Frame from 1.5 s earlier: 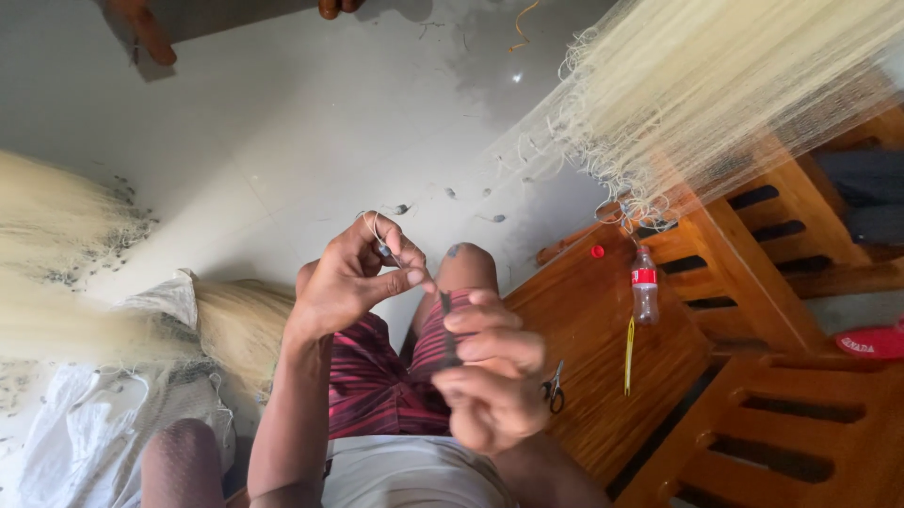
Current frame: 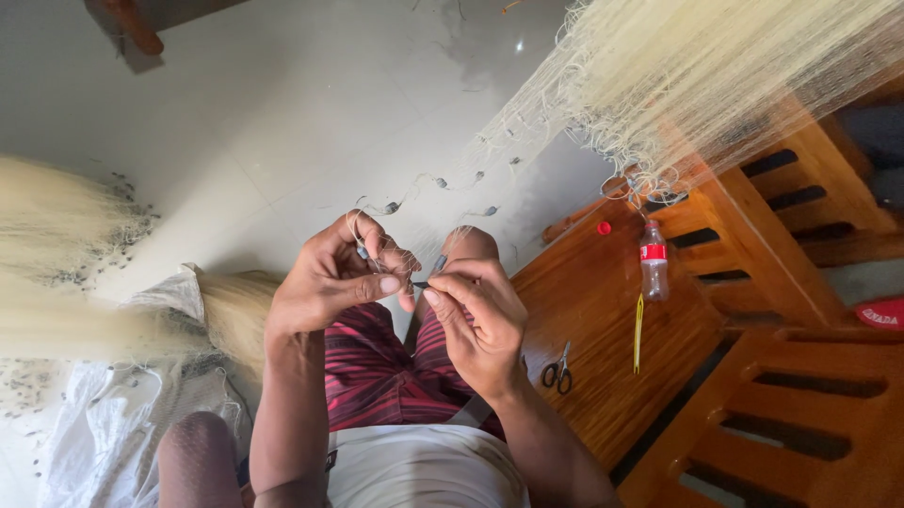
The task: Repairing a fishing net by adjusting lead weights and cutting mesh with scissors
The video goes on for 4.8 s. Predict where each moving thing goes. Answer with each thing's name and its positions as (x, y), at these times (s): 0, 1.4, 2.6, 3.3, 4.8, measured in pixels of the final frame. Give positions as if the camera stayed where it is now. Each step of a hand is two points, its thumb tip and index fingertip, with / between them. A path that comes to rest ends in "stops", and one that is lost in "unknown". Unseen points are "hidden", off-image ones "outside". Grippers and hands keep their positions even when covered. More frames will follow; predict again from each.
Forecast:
pale yellow fishing net with lead weights: (664, 92) (653, 99) (664, 100) (651, 113) (608, 136)
dark grey netting needle: (428, 286) (430, 292) hidden (455, 291) (406, 327)
left hand: (398, 287)/(381, 259) (403, 295)/(389, 268) (411, 283)/(391, 260) (418, 283)/(393, 262) (399, 318)/(380, 298)
right hand: (433, 286)/(430, 280) (437, 291)/(443, 292) (475, 274)/(469, 257) (428, 280)/(425, 274) (438, 339)/(431, 327)

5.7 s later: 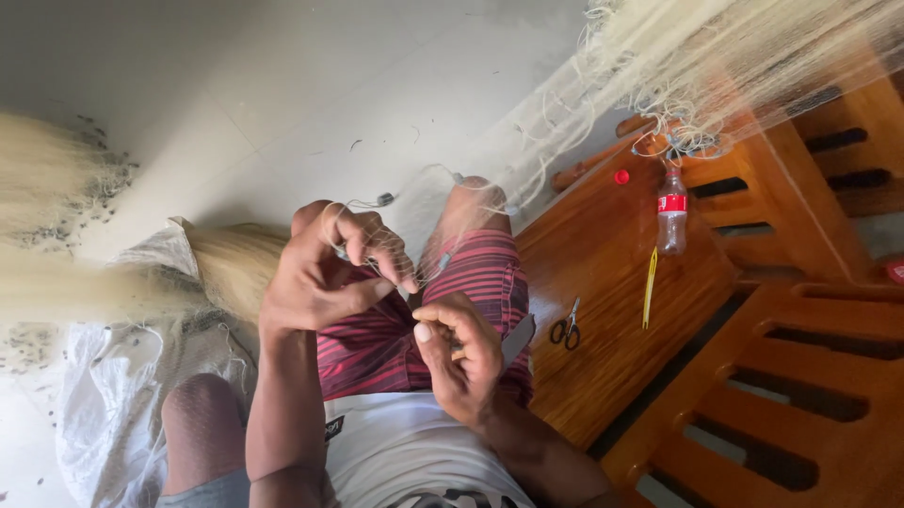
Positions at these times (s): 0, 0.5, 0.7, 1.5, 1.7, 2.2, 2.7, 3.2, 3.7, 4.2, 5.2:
pale yellow fishing net with lead weights: (678, 71) (673, 74) (689, 73) (718, 52) (704, 36) (711, 26) outside (691, 4) (704, 40) (700, 46) (690, 52)
dark grey netting needle: (415, 302) (433, 374) (414, 351) (341, 262) (315, 239) (291, 211) (261, 209) (243, 240) (263, 260) (269, 265) (267, 267)
black-handled scissors: (566, 327) (566, 327) (566, 327) (566, 327) (566, 327) (570, 332) (567, 325) (453, 277) (436, 225) (437, 233) (427, 235)
left hand: (390, 283)/(351, 264) (375, 265)/(346, 236) (370, 272)/(350, 228) (332, 218)/(352, 234) (289, 179)/(308, 207) (284, 140)/(298, 175) (262, 133)/(278, 166) (255, 152)/(273, 181) (285, 177)/(305, 194) (290, 183)/(311, 201) (286, 182)/(307, 210)
right hand: (425, 327)/(417, 315) (436, 389)/(421, 348) (389, 380)/(366, 352) (353, 290)/(345, 260) (454, 339)/(454, 314) (562, 340)/(567, 337) (571, 323)/(580, 317) (458, 272)/(468, 246) (454, 229)/(460, 209) (454, 227)/(456, 216) (457, 218)/(447, 221)

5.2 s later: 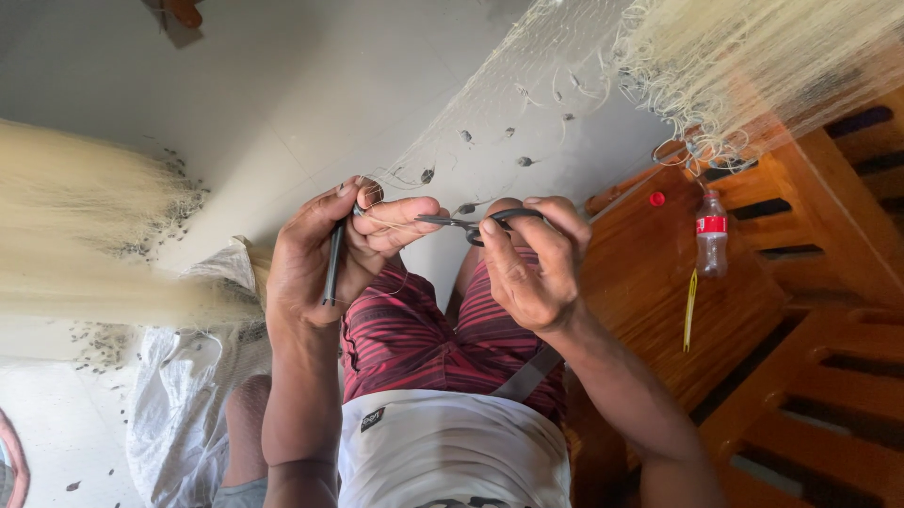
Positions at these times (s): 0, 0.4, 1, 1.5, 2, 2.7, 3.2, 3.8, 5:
pale yellow fishing net with lead weights: (706, 73) (704, 60) (782, 13) (787, 23) (800, 24) outside outside outside outside
dark grey netting needle: (333, 262) (324, 252) (306, 185) (316, 194) (329, 202) (510, 273) (568, 130) (645, 164) (453, 230)
black-handled scissors: (475, 226) (563, 223) (618, 363) (650, 368) stops
left hand: (352, 191)/(369, 214) (333, 183)/(349, 202) (316, 128)/(335, 140) (321, 138)/(341, 151) (320, 140)/(351, 153) (287, 137)/(286, 118) (246, 142)/(241, 126) (224, 77)/(218, 71) (378, 157)/(487, 176)
right hand: (496, 223)/(489, 223) (551, 240)/(572, 213) (614, 366)/(621, 361) (369, 266)/(376, 232) (318, 229)/(335, 233) (498, 301)/(504, 277) (531, 120)/(514, 108) (637, 162)/(640, 151) (377, 211)/(394, 210)

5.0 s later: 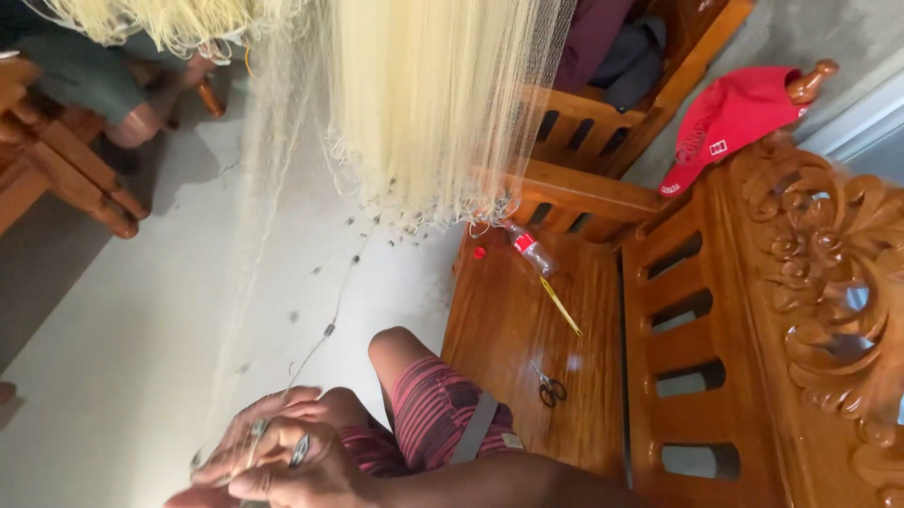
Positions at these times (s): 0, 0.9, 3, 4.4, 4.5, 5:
pale yellow fishing net with lead weights: (424, 113) (396, 138) (447, 159) (396, 109) (390, 90) (389, 117)
dark grey netting needle: (299, 452) (416, 336) (517, 317) (419, 383) (437, 365) (504, 318)
left hand: (202, 463)/(305, 388) outside outside outside outside outside
right hand: (232, 491)/(242, 482) (387, 331)/(367, 334) (494, 314)/(494, 300) (378, 398)/(368, 399) (397, 378)/(389, 379) (473, 316)/(468, 308)

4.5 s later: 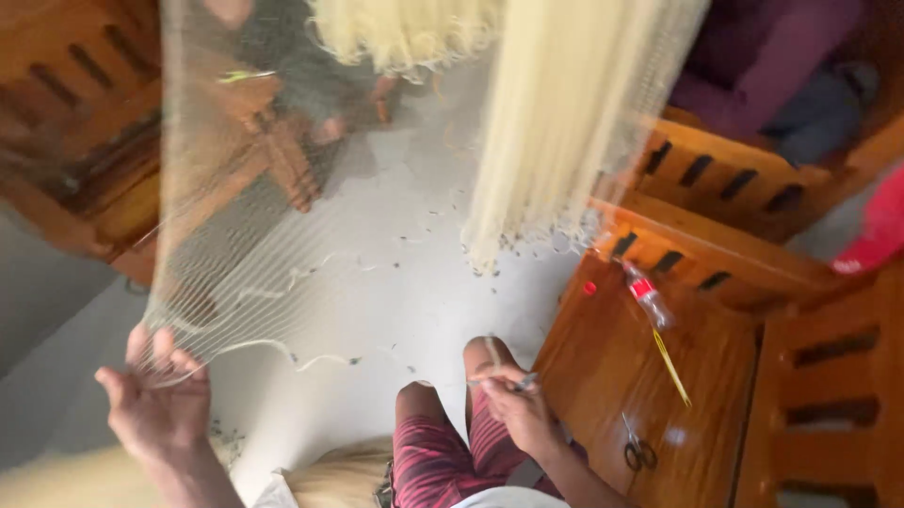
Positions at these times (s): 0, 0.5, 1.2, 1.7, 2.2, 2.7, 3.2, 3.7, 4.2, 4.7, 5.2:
pale yellow fishing net with lead weights: (537, 127) (531, 150) (484, 158) (528, 128) (522, 150) (494, 171) (493, 194) (508, 167) (509, 148) (555, 139) (494, 180)
dark grey netting needle: (523, 382) (599, 358) (622, 341) (430, 413) (374, 429) (473, 344) (427, 332) (598, 282) (730, 244) (784, 250) (394, 341)
left hand: (101, 371)/(145, 335) (162, 341)/(201, 312) (165, 347)/(206, 313) (315, 404)/(375, 386) (240, 456)/(269, 406) (97, 488)/(127, 436) outside/(84, 479) (113, 448)/(141, 408) (48, 436)/(61, 428) unknown
right hand: (483, 382)/(476, 380) (568, 347)/(565, 338) (592, 326)/(592, 320) (382, 426)/(374, 419) (326, 433)/(310, 430) (440, 335)/(442, 322) (399, 335)/(416, 332) (527, 268)/(515, 258) (691, 224)/(690, 236) (752, 228)/(757, 225) (382, 340)/(380, 306)

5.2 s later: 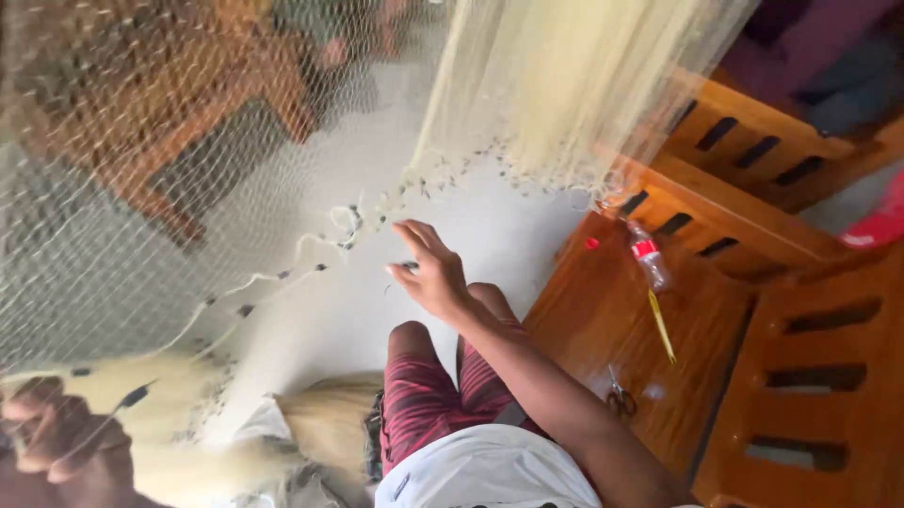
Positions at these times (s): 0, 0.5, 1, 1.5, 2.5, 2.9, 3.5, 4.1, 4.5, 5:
pale yellow fishing net with lead weights: (537, 99) (532, 109) (563, 93) (587, 97) (548, 99) (559, 74) (550, 118) (503, 158) (532, 170) (535, 181)
dark grey netting needle: (410, 267) (402, 240) (546, 230) (773, 248) (409, 277) (430, 266) (649, 359) (670, 328) (637, 330) (615, 355)
left hand: outside outside/(16, 385) (61, 329)/(102, 302) outside outside/(18, 380) (21, 398)/(32, 357) (354, 260)/(322, 219) (337, 303)/(253, 278) (369, 291)/(344, 261) (356, 295)/(332, 265)
right hand: (396, 265)/(398, 229) (386, 240)/(391, 215) (492, 209)/(481, 209) (745, 212)/(741, 216) (390, 267)/(365, 272) (403, 268)/(402, 259) (613, 365)/(625, 347) (631, 303)/(642, 301) (601, 316)/(608, 314) (582, 367)/(586, 353)

